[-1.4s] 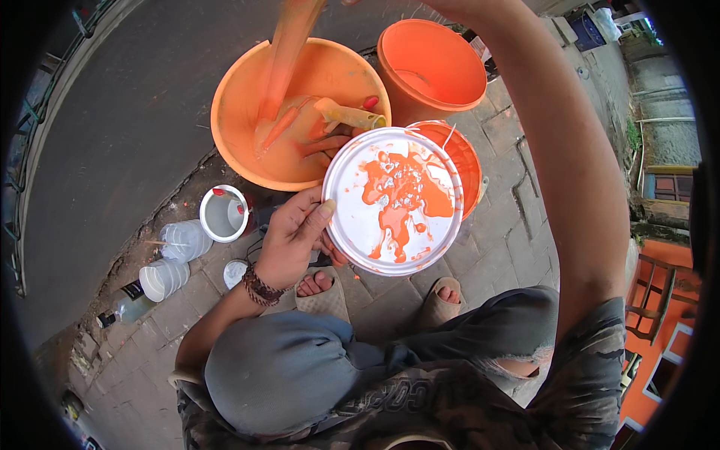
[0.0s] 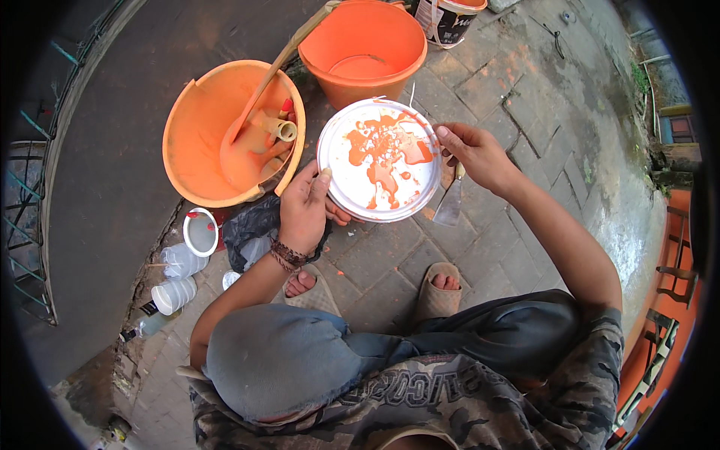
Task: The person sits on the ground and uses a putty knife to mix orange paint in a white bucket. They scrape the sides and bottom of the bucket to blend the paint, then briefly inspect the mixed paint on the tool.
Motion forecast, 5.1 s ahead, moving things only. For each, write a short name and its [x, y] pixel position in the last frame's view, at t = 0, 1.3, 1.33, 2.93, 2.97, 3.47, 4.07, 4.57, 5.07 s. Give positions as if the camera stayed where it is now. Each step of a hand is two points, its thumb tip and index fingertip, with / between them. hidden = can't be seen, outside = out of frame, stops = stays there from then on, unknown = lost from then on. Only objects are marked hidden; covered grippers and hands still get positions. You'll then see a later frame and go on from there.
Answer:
putty knife: [453, 191] [461, 189] [461, 189] [499, 159] [505, 156] [476, 111] [470, 89] [420, 179] [430, 166]
left hand: [327, 172]/[332, 159] [282, 172]/[309, 183] [283, 171]/[309, 182] [314, 152]/[306, 160] [317, 153]/[307, 159] [329, 194]/[302, 199] [332, 185]/[297, 196] [337, 187]/[306, 196] [331, 188]/[298, 199]
right hand: [439, 128]/[432, 135] [452, 194]/[469, 198] [453, 193]/[469, 197] [473, 143]/[482, 144] [476, 140]/[485, 139] [448, 109]/[456, 105] [432, 99]/[440, 96] [405, 161]/[401, 143] [402, 154]/[396, 134]

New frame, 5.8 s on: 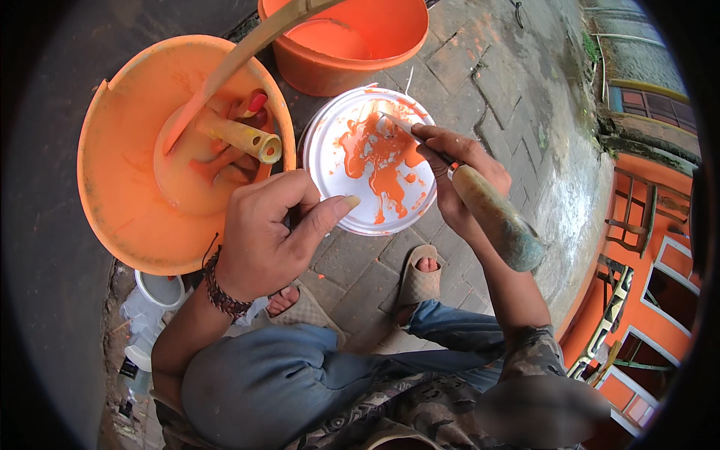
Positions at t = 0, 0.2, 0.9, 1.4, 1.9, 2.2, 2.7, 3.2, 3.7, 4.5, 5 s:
putty knife: [452, 169] [428, 177] [426, 179] [415, 187] [432, 186] [429, 187] [464, 144] [426, 177] [473, 163] [499, 165] [513, 154]
left hand: [345, 207]/[309, 223] [349, 205]/[313, 218] [354, 207]/[316, 217] [356, 206]/[315, 217] [354, 203]/[316, 216] [353, 202]/[316, 216] [354, 206]/[315, 219] [355, 205]/[314, 216] [356, 200]/[317, 213] [354, 199]/[317, 209] [347, 202]/[312, 213]
right hand: [419, 155]/[426, 144] [413, 159]/[418, 150] [405, 158]/[416, 145] [400, 175]/[400, 154] [408, 167]/[413, 154] [410, 166]/[418, 153] [425, 134]/[434, 122] [397, 161]/[409, 144] [445, 150]/[456, 138] [460, 158]/[470, 143] [468, 147]/[479, 129]

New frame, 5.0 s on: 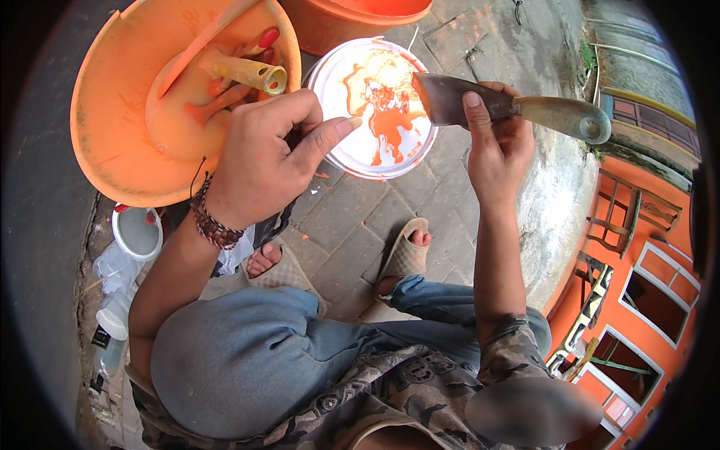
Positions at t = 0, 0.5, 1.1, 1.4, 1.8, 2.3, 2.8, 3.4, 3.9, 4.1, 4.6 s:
putty knife: [509, 107] [495, 108] [480, 112] [459, 121] [475, 117] [491, 117] [466, 116] [469, 122] [465, 102] [465, 131] [453, 115]
left hand: [350, 127]/[312, 140] [357, 120]/[316, 133] [359, 119]/[320, 129] [359, 121]/[321, 131] [358, 122]/[319, 132] [355, 123]/[319, 134] [358, 120]/[319, 133] [359, 110]/[320, 126] [361, 110]/[320, 128] [360, 101]/[323, 122] [324, 44]/[310, 121]
right hand: [467, 96]/[477, 84] [455, 95]/[464, 85] [439, 98]/[443, 87] [429, 109]/[435, 96] [440, 107]/[448, 96] [443, 103]/[450, 92] [432, 108]/[441, 93] [424, 129]/[425, 123] [417, 112]/[420, 107] [418, 133]/[421, 130] [410, 124]/[416, 108]

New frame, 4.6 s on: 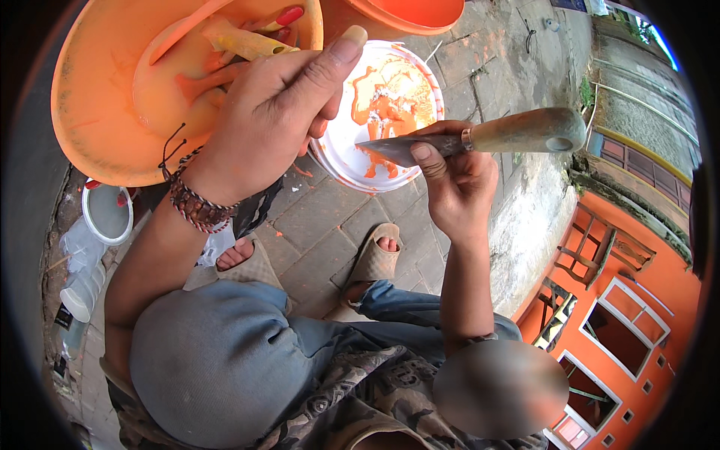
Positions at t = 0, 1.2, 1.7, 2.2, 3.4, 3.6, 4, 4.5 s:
putty knife: [464, 142] [442, 139] [340, 186] [327, 177] [380, 223] [385, 215] [423, 196] [438, 215]
left hand: [358, 41]/[318, 122] [359, 44]/[325, 125] [288, 1]/[289, 106] outside/[264, 78] outside/[262, 82] outside/[266, 75] outside/[264, 72] [256, 6]/[269, 49]
right hand: [418, 142]/[426, 126] [388, 122]/[407, 102] [328, 176]/[322, 129] [329, 175]/[311, 133] [362, 229]/[352, 205] [371, 217]/[360, 195] [402, 208]/[396, 187] [427, 220]/[420, 214]

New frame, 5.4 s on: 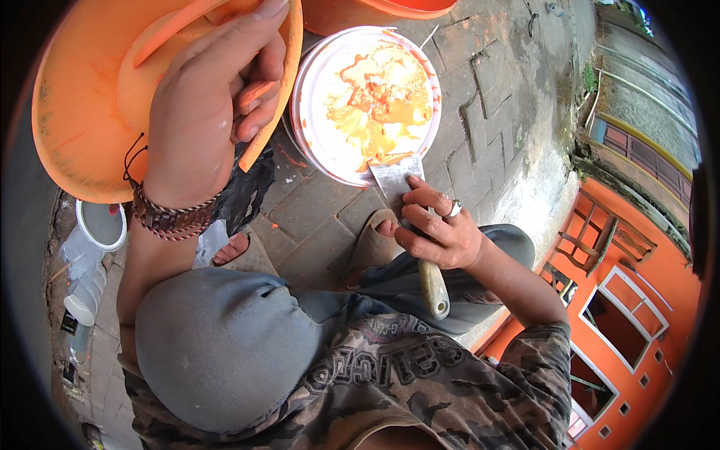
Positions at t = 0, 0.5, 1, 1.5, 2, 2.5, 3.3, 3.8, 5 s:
putty knife: [416, 231] [420, 218] [517, 184] [515, 143] [491, 112] [462, 75] [440, 96] [419, 90] [443, 95]
left hand: [256, 4]/[275, 43] outside/[264, 48] [232, 2]/[247, 61] [239, 14]/[260, 51] [251, 6]/[273, 46] outside/[259, 60] outside/[246, 69] [484, 348]/[399, 378] [432, 249]/[402, 240]
right hand: [409, 237]/[405, 233] [408, 218]/[406, 210] [482, 139]/[498, 138] [473, 110]/[480, 105] [443, 84]/[448, 80] [411, 66]/[415, 49] [406, 101]/[397, 90] [388, 94]/[383, 78] [415, 101]/[405, 87]

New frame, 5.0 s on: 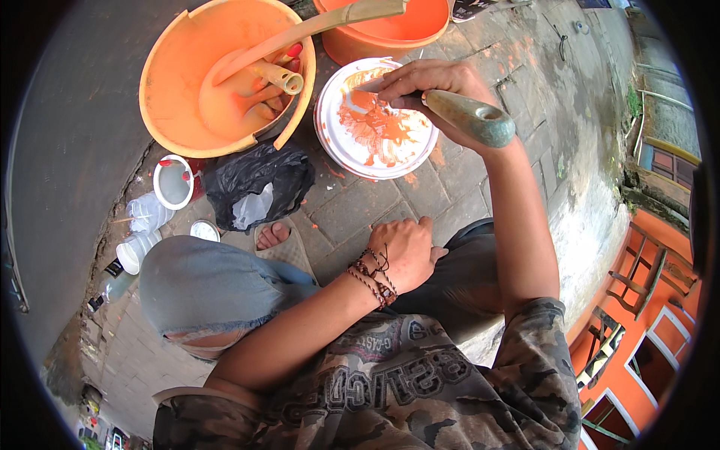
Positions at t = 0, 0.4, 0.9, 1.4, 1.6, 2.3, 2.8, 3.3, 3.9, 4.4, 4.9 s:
putty knife: [422, 99] [424, 107] [438, 85] [426, 69] [411, 93] [405, 93] [426, 100] [482, 84] [475, 74] [475, 74] [469, 73]
left hand: [442, 246]/[416, 237] [439, 241]/[416, 234] [438, 241]/[420, 234] [438, 237]/[421, 229] [439, 237]/[422, 228] [448, 237]/[431, 224] [450, 239]/[435, 225] [449, 237]/[433, 223] [452, 235]/[435, 221] [444, 238]/[431, 226] [438, 237]/[430, 229]
right hand: [402, 106]/[391, 96] [403, 110]/[391, 100] [408, 84]/[402, 72] [398, 71]/[398, 60] [388, 96]/[384, 85] [384, 95]/[379, 82] [406, 96]/[400, 86] [446, 78]/[450, 70] [451, 68]/[452, 63] [451, 70]/[452, 66] [445, 68]/[447, 64]

